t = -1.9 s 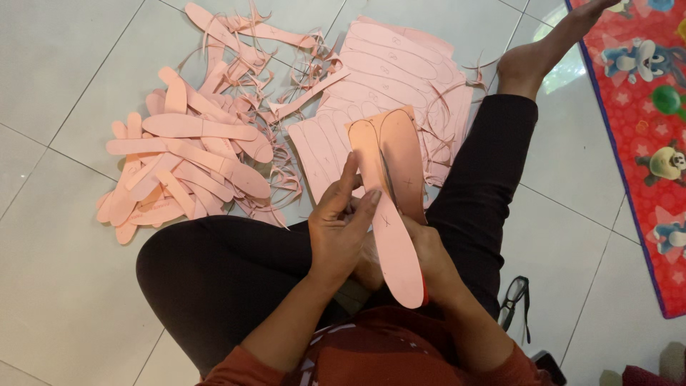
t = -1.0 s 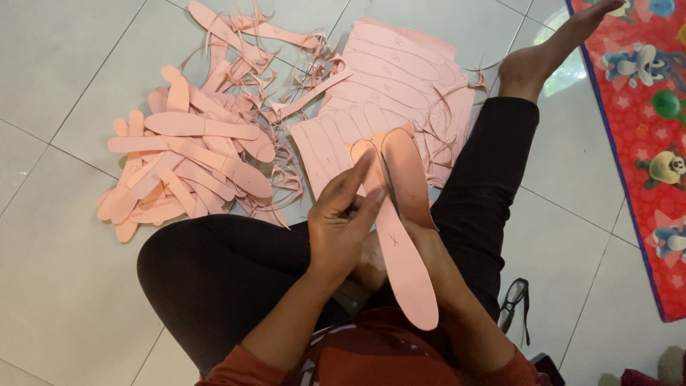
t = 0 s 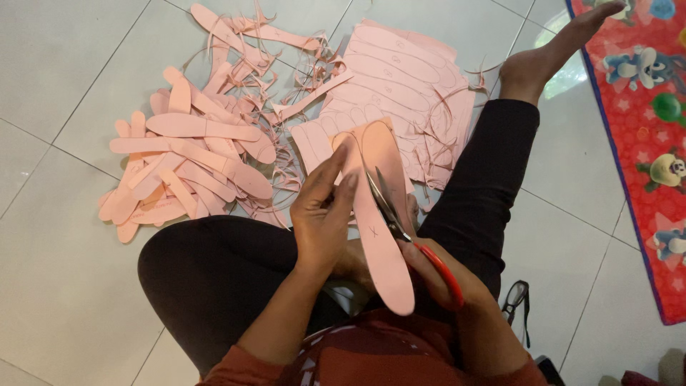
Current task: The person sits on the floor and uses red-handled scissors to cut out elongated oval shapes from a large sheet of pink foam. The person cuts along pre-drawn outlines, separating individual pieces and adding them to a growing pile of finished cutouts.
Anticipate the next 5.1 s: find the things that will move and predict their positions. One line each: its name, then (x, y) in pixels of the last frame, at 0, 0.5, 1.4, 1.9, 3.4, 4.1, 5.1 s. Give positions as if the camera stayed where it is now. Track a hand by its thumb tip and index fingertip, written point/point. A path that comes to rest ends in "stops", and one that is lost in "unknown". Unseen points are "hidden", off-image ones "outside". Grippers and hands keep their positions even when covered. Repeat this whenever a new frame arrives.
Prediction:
red-handled scissors: (401, 233) (402, 215) (402, 216) (404, 216) (404, 228) (397, 217) (405, 224)
pink foam oval cutout: (373, 227) (392, 254) (383, 259) (378, 269) (316, 265) (303, 217) (297, 206)
pink foam strip with oval outline: (386, 172) (416, 179) (415, 183) (420, 186) (402, 211) hidden hidden
left hand: (355, 181)/(344, 148) (386, 203)/(380, 169) (380, 208)/(378, 172) (382, 214)/(387, 179) (349, 225)/(366, 198) (372, 186)/(369, 162) (375, 192)/(375, 168)
right hand: (399, 249)/(394, 252) (393, 222)/(389, 231) (399, 225)/(393, 248) (401, 226)/(388, 240) (402, 240)/(401, 257) (393, 224)/(374, 231) (406, 235)/(390, 244)

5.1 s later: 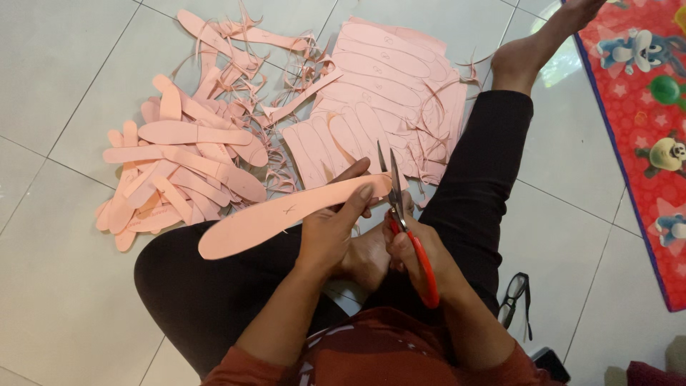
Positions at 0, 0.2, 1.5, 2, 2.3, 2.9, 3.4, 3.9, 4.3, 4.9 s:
red-handled scissors: (400, 221) (400, 224) (396, 222) (396, 225) (391, 228) (390, 222) (393, 225) (394, 228) (395, 229) (394, 234)
pink foam oval cutout: (292, 208) (285, 203) (281, 170) (280, 159) (272, 176) (282, 173) (287, 162) (288, 153) (295, 144) (298, 139)
right hand: (400, 232)/(386, 242) (398, 236)/(393, 248) (396, 235)/(389, 246) (393, 237)/(392, 250) (387, 249)/(371, 236) (393, 233)/(372, 219) (400, 235)/(375, 206) (392, 240)/(386, 200) (393, 250)/(379, 207) (397, 251)/(390, 251)

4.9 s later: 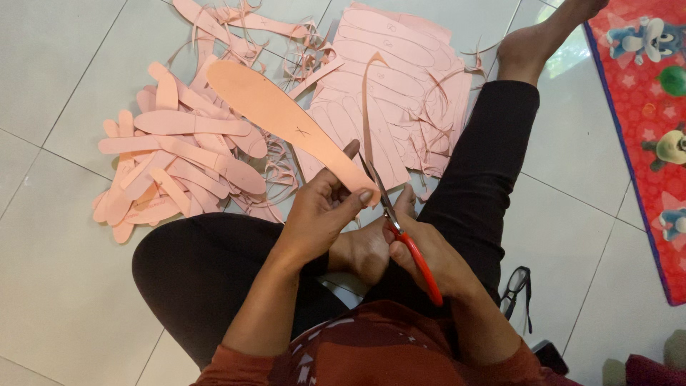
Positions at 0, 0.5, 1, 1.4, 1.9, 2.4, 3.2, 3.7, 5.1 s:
red-handled scissors: (396, 227) (395, 228) (398, 217) (409, 196) (411, 189) (422, 150) (417, 147) (479, 146) (383, 221)
pink foam oval cutout: (298, 130) (304, 124) (309, 123) (265, 116) (190, 147) stops
pink foam strip with oval outline: hidden hidden (362, 211) (362, 211) (341, 209) (308, 169) (313, 191) (321, 193) (355, 233)
pink foam sheet with drawn outlines: (348, 135) (348, 135) (348, 135) (348, 135) (348, 135) (358, 141) (341, 141) (430, 94) (430, 94)
left hand: (368, 193)/(358, 153) (361, 195)/(363, 169) (364, 191)/(355, 153) (336, 162)/(329, 143) (364, 220)/(364, 178) (313, 162)/(309, 145) (308, 162)/(309, 148) (316, 158)/(307, 142) (355, 189)/(336, 158)
right hand: (399, 245)/(392, 244) (389, 244)/(396, 249) (392, 226)/(399, 241) (402, 203)/(400, 222) (400, 195)/(408, 207) (391, 174)/(421, 168) (398, 157)/(415, 155) (463, 150)/(468, 153) (377, 232)/(371, 241)

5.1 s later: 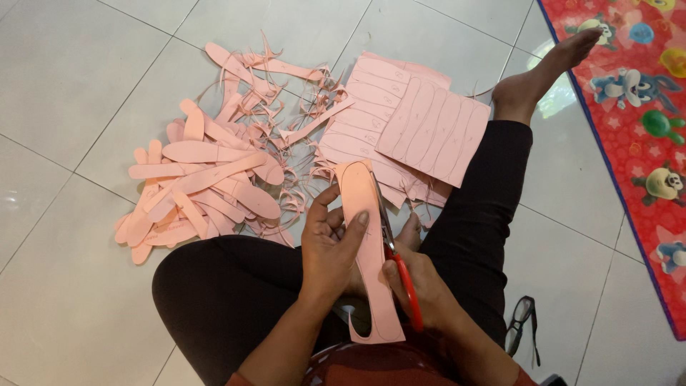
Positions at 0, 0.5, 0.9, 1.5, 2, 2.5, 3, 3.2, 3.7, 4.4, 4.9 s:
red-handled scissors: (390, 247) (395, 248) (398, 247) (411, 249) (409, 247) (412, 246) (417, 246) (422, 233) (409, 238) (412, 246) (410, 247)
pink foam strip with oval outline: (370, 252) (373, 248) (375, 270) (383, 281) (368, 282) (368, 286) (356, 287) (346, 281) (323, 248) (321, 248) (310, 231)
left hand: (365, 215)/(347, 187) (367, 216)/(350, 187) (368, 217)/(356, 193) (384, 228)/(377, 201) (379, 229)/(372, 200) (386, 235)/(382, 202) (375, 238)/(379, 207) (365, 223)/(371, 187) (374, 218)/(387, 212) (376, 222)/(381, 198) (366, 214)/(374, 194)
right hand: (385, 257)/(379, 266) (389, 258)/(391, 275) (392, 257)/(382, 264) (406, 256)/(388, 262) (410, 261)/(387, 250) (418, 262)/(391, 261) (422, 265)/(418, 282) (436, 242)/(405, 268) (407, 253)/(382, 235) (407, 265)/(383, 250) (407, 256)/(396, 269)

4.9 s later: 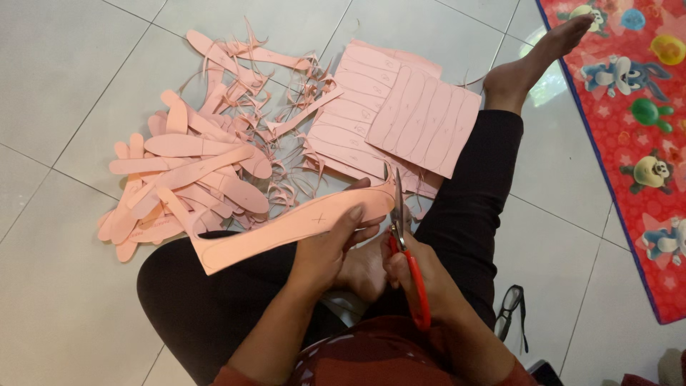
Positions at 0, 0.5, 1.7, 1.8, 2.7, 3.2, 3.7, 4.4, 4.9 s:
red-handled scissors: (400, 240) (395, 247) (401, 260) (402, 262) (401, 255) (402, 255) (400, 254) (401, 251) (400, 257)
pink foam strip with oval outline: (298, 226) (282, 200) (295, 178) (295, 177) (324, 149) (326, 148) (340, 157) (349, 161) (354, 183)
left hand: (356, 208)/(364, 187) (344, 202)/(344, 177) (368, 223)/(370, 216) (369, 225)/(368, 219) (372, 216)/(357, 189) (361, 207)/(355, 188) (368, 211)/(361, 189) (369, 213)/(362, 188) (365, 211)/(355, 181)
right hand: (396, 250)/(386, 262) (392, 260)/(391, 272) (396, 275)/(400, 283) (398, 275)/(400, 284) (396, 267)/(393, 274) (397, 267)/(399, 279) (395, 267)/(387, 271) (400, 264)/(396, 276) (388, 271)/(380, 245)

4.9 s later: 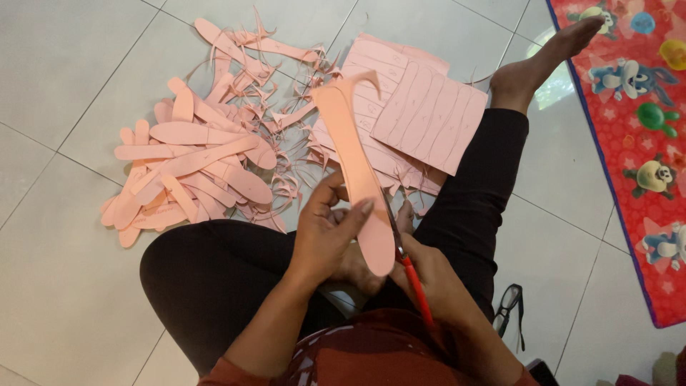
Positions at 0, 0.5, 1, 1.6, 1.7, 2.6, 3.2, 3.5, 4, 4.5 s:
red-handled scissors: (401, 252) (404, 251) (398, 249) (403, 250) (404, 249) (412, 276) (395, 249) (393, 249) (389, 254) (398, 259)
pink foam strip with oval outline: (358, 176) (365, 182) (360, 188) (374, 201) (373, 199) (386, 235) (376, 244) (375, 247) (372, 250) (384, 279)
left hand: (368, 204)/(359, 174) (373, 209)/(367, 177) (361, 199)/(348, 167) (371, 206)/(360, 174) (369, 202)/(359, 173) (379, 212)/(367, 182) (367, 216)/(355, 189) (368, 217)/(354, 189) (352, 200)/(340, 177) (367, 217)/(356, 192)
right hand: (389, 265)/(382, 240) (394, 262)/(388, 257) (389, 262)/(384, 252) (389, 251)/(385, 251) (390, 252)/(386, 251) (386, 255)/(379, 249) (378, 262)/(366, 246) (373, 268)/(372, 257) (373, 267)/(369, 257) (374, 269)/(371, 222)

